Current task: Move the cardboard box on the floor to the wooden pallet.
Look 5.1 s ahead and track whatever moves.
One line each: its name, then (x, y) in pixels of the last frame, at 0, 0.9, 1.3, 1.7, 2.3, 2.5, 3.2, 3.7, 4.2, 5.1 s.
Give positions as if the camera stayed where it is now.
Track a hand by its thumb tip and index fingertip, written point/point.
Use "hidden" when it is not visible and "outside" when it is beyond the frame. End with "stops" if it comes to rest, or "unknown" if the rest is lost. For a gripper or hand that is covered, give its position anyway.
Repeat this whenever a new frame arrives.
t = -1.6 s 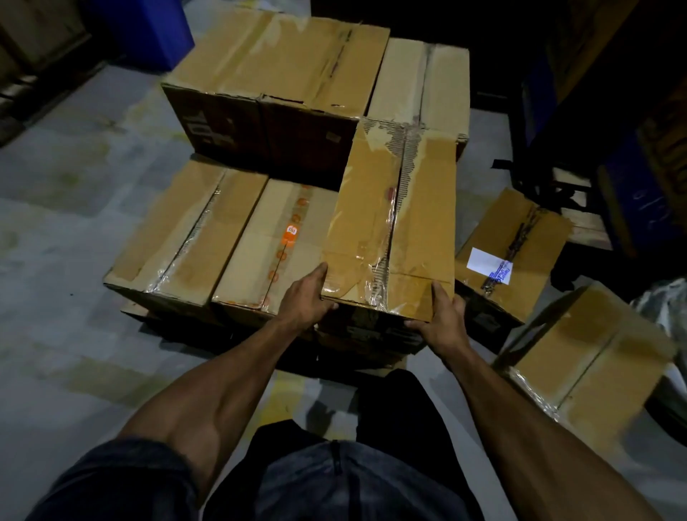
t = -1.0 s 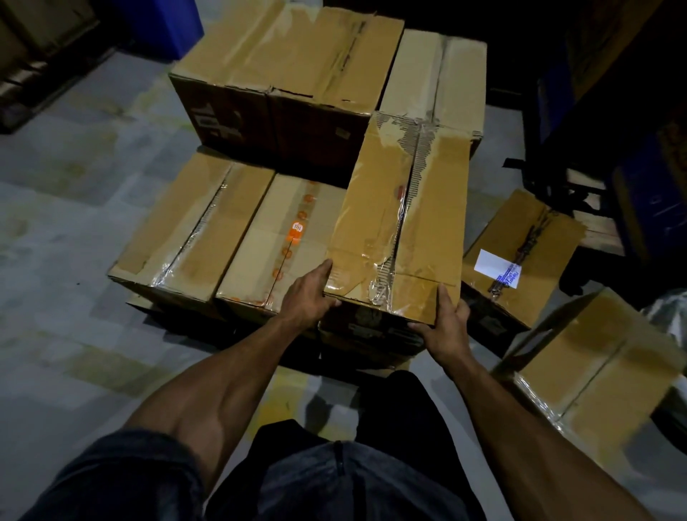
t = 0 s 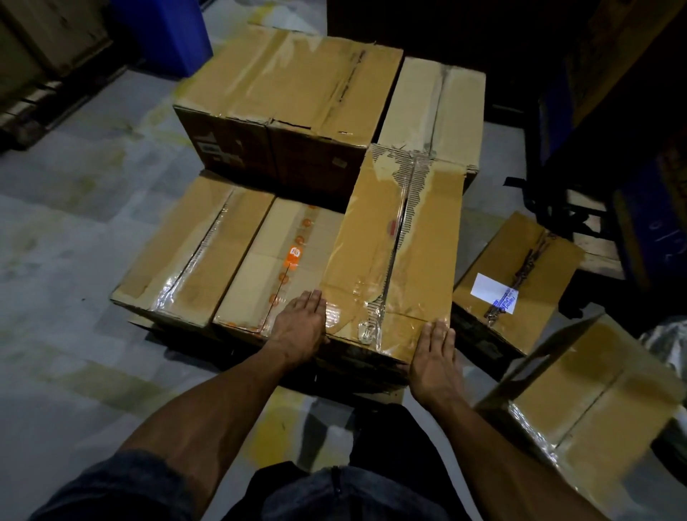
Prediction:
brown cardboard box with clear tape: (590, 408) (590, 408) (590, 408) (590, 408) (590, 408) (590, 408) (590, 408) (596, 397) (599, 399) outside
left hand: (328, 331)/(322, 288) (362, 399)/(353, 358) (484, 510)/(461, 449) outside outside outside (637, 377)/(602, 366) (576, 378)/(548, 366) (575, 384)/(563, 387) outside
right hand: (414, 355)/(437, 321) (461, 480)/(496, 461) outside outside outside outside (680, 433)/outside (618, 423)/(645, 435) (624, 421)/(651, 433) outside

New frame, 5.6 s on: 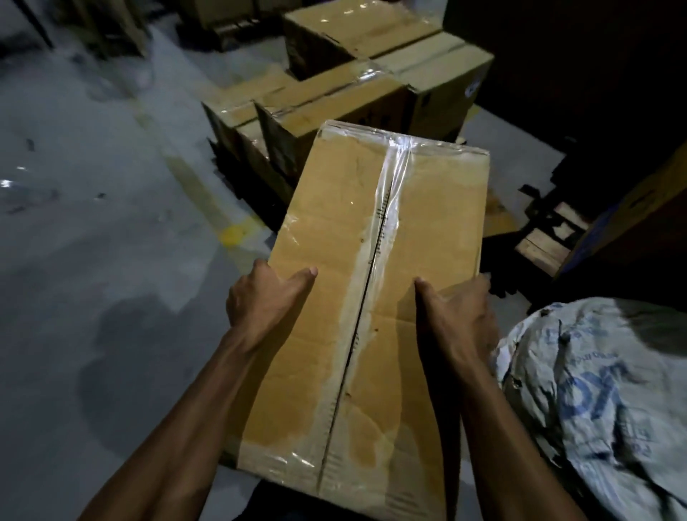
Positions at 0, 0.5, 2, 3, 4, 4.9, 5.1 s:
brown cardboard box with clear tape: (363, 306) (274, 239) (113, 67) (141, 16) (225, 46) (283, 86) (290, 97)
left hand: (312, 264)/(271, 268) (195, 196)/(154, 221) (33, 4)/(23, 35) outside outside/(200, 9) (264, 51)/(259, 58) (267, 61)/(268, 69)
right hand: (423, 275)/(469, 282) (309, 171)/(358, 166) (113, 6)/(159, 13) outside (231, 8)/(252, 21) (294, 58)/(313, 68) (291, 76)/(315, 77)

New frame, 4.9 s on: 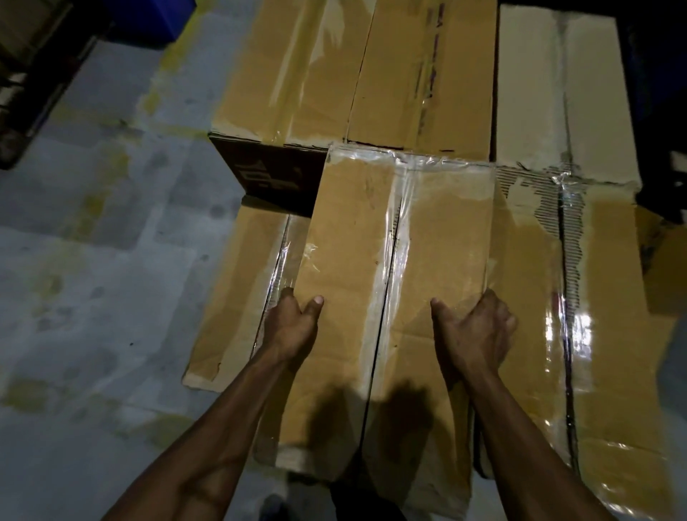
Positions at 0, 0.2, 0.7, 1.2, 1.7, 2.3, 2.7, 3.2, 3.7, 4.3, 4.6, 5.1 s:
brown cardboard box with clear tape: (383, 317) (394, 316) (393, 307) (396, 296) (396, 296) (398, 294) (401, 293) (401, 289) (398, 293) (392, 287) stops
left hand: (318, 295)/(301, 301) (320, 296)/(318, 297) (321, 291)/(321, 292) (312, 394)/(297, 352) (297, 440)/(296, 381) (303, 439)/(300, 379) (305, 443)/(303, 378) (305, 439)/(304, 378) (302, 432)/(304, 377) (306, 481)/(304, 424) outside/(309, 486) outside
right hand: (439, 299)/(488, 292) (430, 318)/(479, 292) (428, 330)/(462, 298) (412, 440)/(443, 395) (421, 471)/(439, 420) (425, 467)/(440, 417) (427, 467)/(444, 418) (435, 463)/(445, 421) (434, 466)/(441, 420) outside/(434, 508) outside outside

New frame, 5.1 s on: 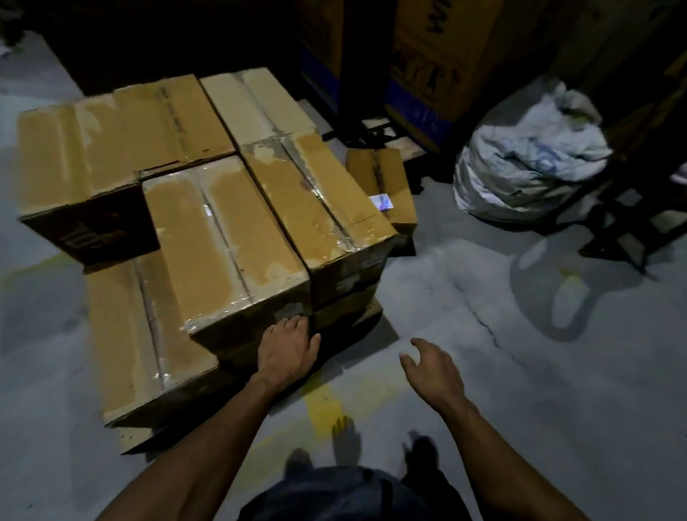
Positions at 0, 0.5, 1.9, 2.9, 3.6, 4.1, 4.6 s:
Flipkart-taped cardboard box with white label: (381, 191) (381, 191) (381, 191) (381, 191) (381, 180) (390, 156) (419, 102)
left hand: (317, 334)/(305, 322) (475, 283)/(442, 286) (445, 127)/(430, 142) (368, 157)/(355, 167) (361, 182)/(361, 188) (370, 158)/(365, 175) (395, 112)/(390, 131)
right hand: (404, 353)/(415, 338) (528, 305)/(532, 295) (487, 115)/(485, 117) (402, 159)/(413, 161) unknown

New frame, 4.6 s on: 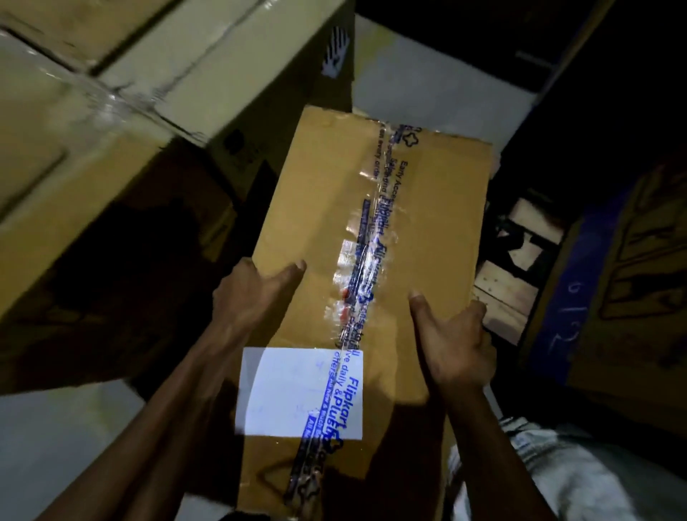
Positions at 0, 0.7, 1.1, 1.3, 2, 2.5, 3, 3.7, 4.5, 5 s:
Flipkart-taped cardboard box with white label: (360, 301) outside outside outside outside outside outside outside outside outside
left hand: (298, 257)/(268, 273) outside unknown
right hand: (419, 289)/(464, 308) outside unknown

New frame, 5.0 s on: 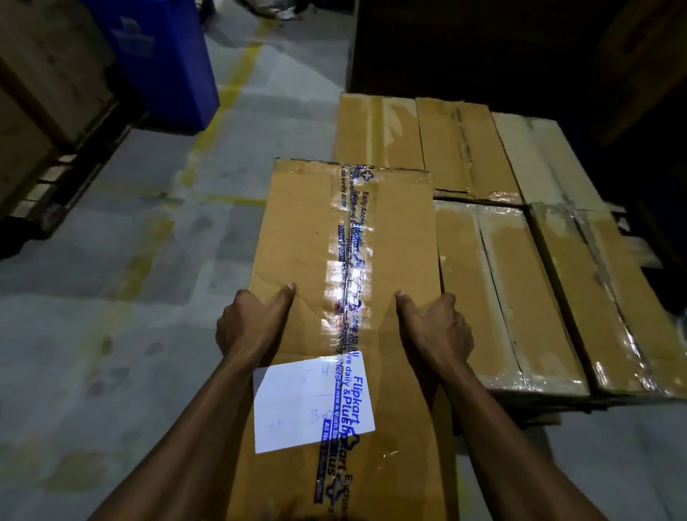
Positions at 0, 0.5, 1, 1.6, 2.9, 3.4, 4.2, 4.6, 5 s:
Flipkart-taped cardboard box with white label: (346, 328) (361, 309) (384, 287) stops
left hand: (289, 280)/(260, 304) (320, 267)/(293, 286) (343, 259)/(320, 278) (342, 265)/(323, 280) (352, 359)/(323, 334) (355, 357)/(322, 320) (334, 381)/(332, 328) stops
right hand: (402, 289)/(438, 299) (411, 283)/(442, 297) (419, 267)/(443, 276) (409, 279)/(446, 273) (420, 355)/(442, 337) (419, 360)/(446, 338) (437, 387)/(443, 345) (440, 389)/(442, 343) (431, 384)/(445, 344)

